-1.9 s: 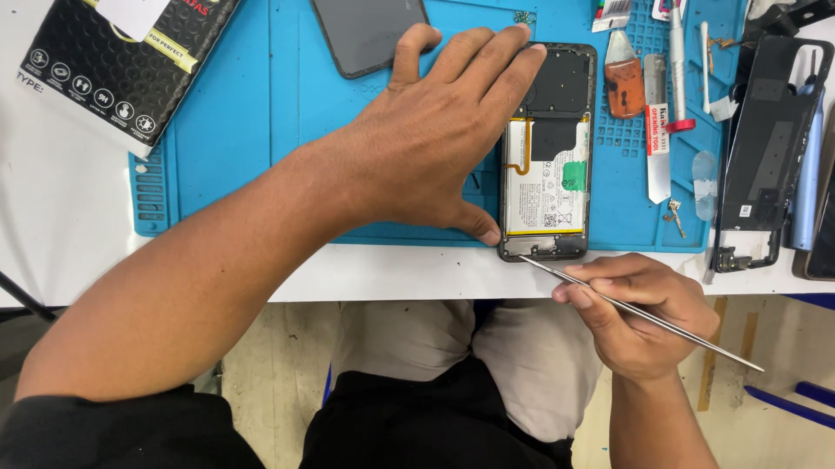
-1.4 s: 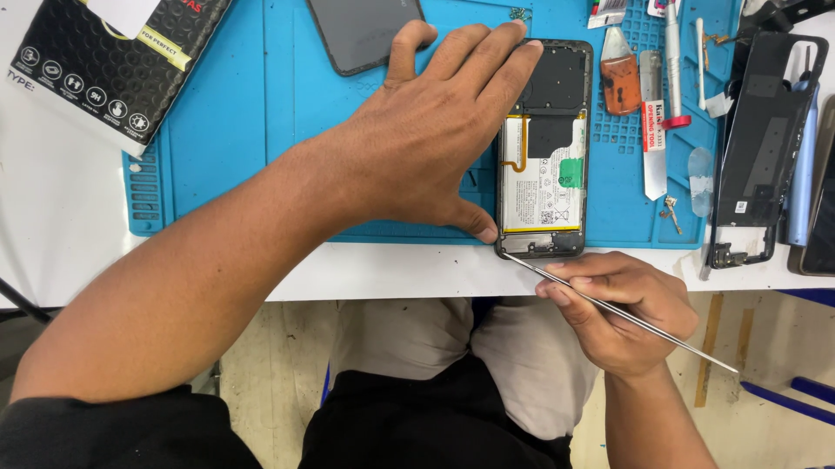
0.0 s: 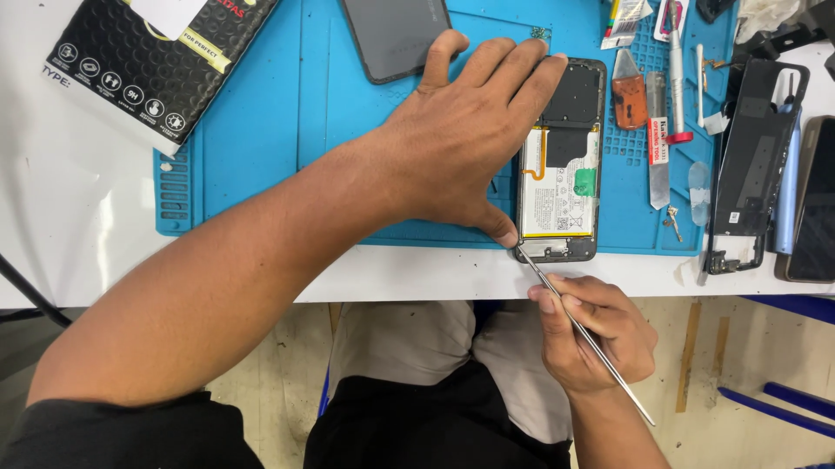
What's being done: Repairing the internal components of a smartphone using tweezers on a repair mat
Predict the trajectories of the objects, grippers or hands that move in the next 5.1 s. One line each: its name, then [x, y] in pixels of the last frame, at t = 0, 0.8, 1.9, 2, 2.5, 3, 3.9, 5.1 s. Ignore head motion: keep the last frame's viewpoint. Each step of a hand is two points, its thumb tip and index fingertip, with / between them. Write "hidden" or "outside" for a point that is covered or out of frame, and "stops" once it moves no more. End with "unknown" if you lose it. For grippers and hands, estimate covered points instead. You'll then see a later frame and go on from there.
long metal tweezers: [587, 337] [604, 339] [604, 337] [599, 336] [611, 337] [595, 343] [602, 335] [574, 303]
right hand: [548, 291]/[566, 303] [560, 294]/[571, 305] [559, 294]/[576, 306] [556, 292]/[573, 306] [566, 300]/[584, 307] [556, 304]/[574, 315] [556, 289]/[577, 302] [535, 249]/[558, 263]

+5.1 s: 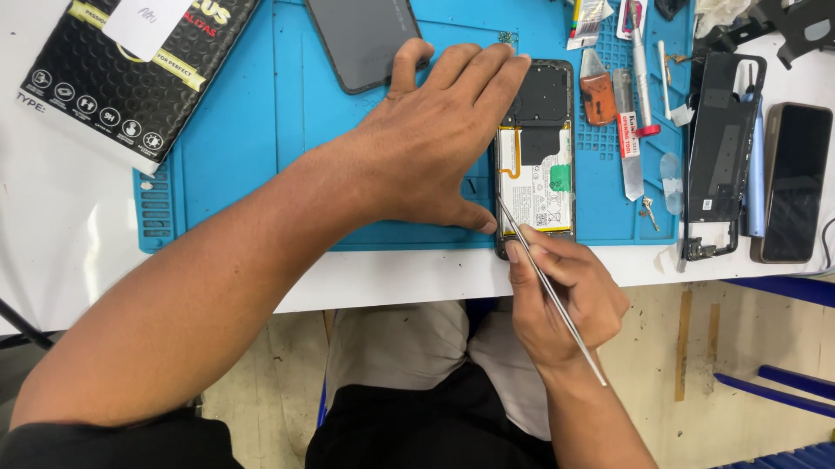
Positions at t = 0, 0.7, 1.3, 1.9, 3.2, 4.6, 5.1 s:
long metal tweezers: [553, 294] [569, 306] [563, 309] [547, 297] [568, 277] [565, 281] [574, 282]
right hand: [513, 244]/[535, 257] [531, 260]/[550, 275] [528, 264]/[544, 279] [512, 240]/[530, 258] [528, 227]/[545, 243] [522, 230]/[541, 249] [529, 232]/[546, 250]

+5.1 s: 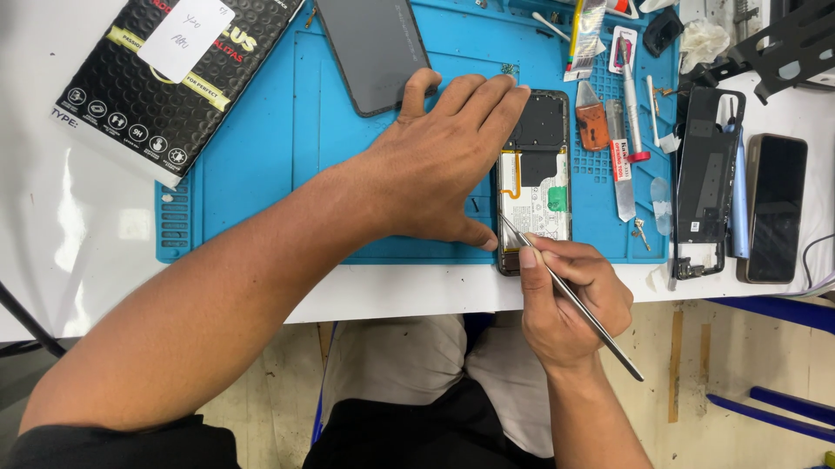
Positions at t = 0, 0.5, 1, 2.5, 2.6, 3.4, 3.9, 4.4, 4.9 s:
long metal tweezers: [573, 297] [564, 275] [601, 269] [645, 275] [630, 279] [589, 311] [577, 307] [562, 289] [569, 267]
left hand: [487, 252]/[522, 91] [488, 253]/[521, 94] [506, 228]/[532, 182] [235, 404]/[256, 352] [257, 453]/[253, 432] [521, 131]/[512, 62] [455, 119]/[507, 85] [476, 172]/[509, 86] [475, 178]/[507, 86]
right hand: [531, 249]/[546, 266] [519, 227]/[538, 240] [561, 230]/[575, 246] [611, 248]/[619, 251] [589, 243]/[607, 245] [544, 278]/[562, 282] [537, 274]/[553, 280] [524, 247]/[535, 260] [530, 229]/[547, 239]

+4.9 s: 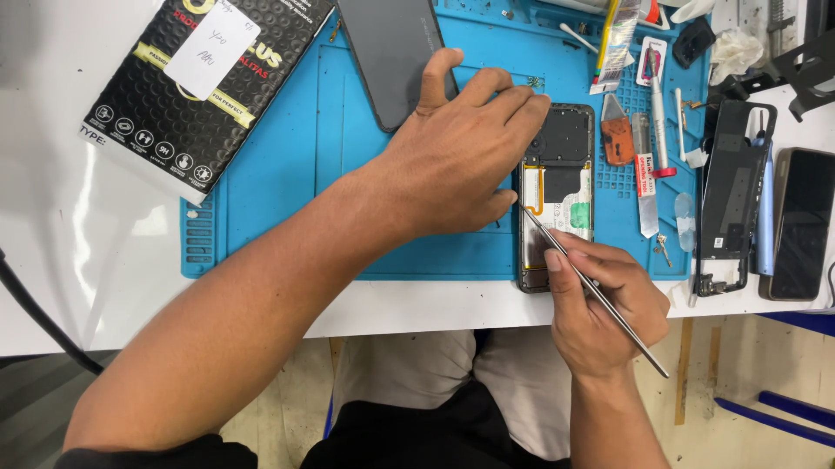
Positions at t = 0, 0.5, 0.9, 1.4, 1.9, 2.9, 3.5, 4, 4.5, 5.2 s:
long metal tweezers: [595, 292] [579, 281] [601, 280] [594, 282] [589, 279] [595, 283] [602, 280] [588, 267] [590, 268] [602, 261]
right hand: [555, 251]/[573, 262] [545, 234]/[557, 247] [564, 240]/[580, 248] [560, 238]/[572, 251] [555, 232]/[569, 250] [559, 238]/[575, 251] [561, 238]/[576, 247] [550, 225]/[566, 234] [551, 230]/[567, 239] [563, 221]/[578, 232]

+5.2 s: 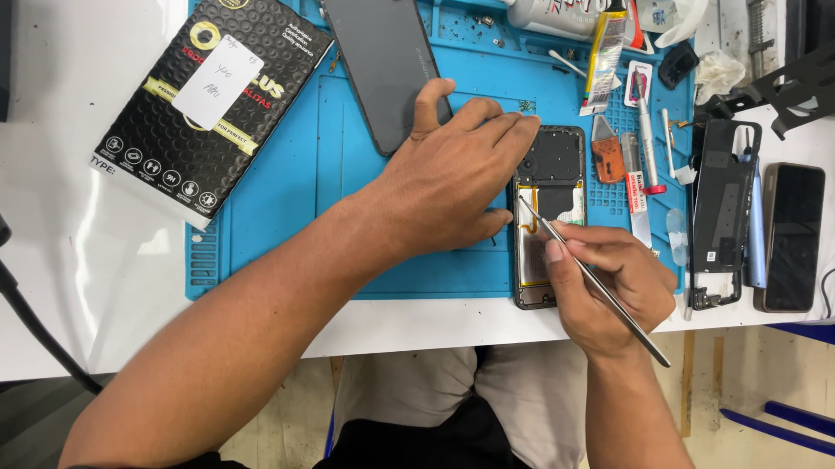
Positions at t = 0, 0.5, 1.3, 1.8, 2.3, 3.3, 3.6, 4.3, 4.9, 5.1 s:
long metal tweezers: [594, 280] [587, 276] [587, 275] [591, 271] [582, 260] [588, 257] [582, 248] [586, 249] [593, 255] [593, 253]
right hand: [554, 241]/[570, 252] [548, 234]/[561, 246] [550, 235]/[563, 245] [553, 233]/[568, 243] [543, 217]/[556, 224] [549, 208]/[560, 223] [545, 203]/[558, 217] [546, 207]/[555, 216] [551, 212]/[565, 218] [550, 209]/[562, 219]

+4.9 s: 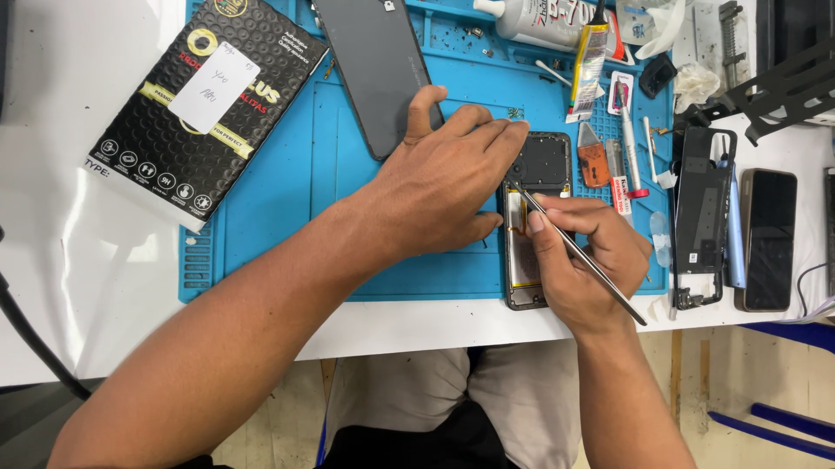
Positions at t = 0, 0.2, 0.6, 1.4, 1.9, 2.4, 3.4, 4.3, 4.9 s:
long metal tweezers: [579, 254] [579, 252] [574, 244] [578, 255] [570, 244] [579, 231] [583, 244] [583, 248] [577, 236]
right hand: [538, 213]/[551, 219] [537, 210]/[549, 220] [536, 207]/[548, 216] [537, 212]/[549, 224] [533, 204]/[544, 214] [534, 193]/[543, 198] [542, 210]/[556, 217] [543, 212]/[555, 224] [538, 199]/[548, 208]

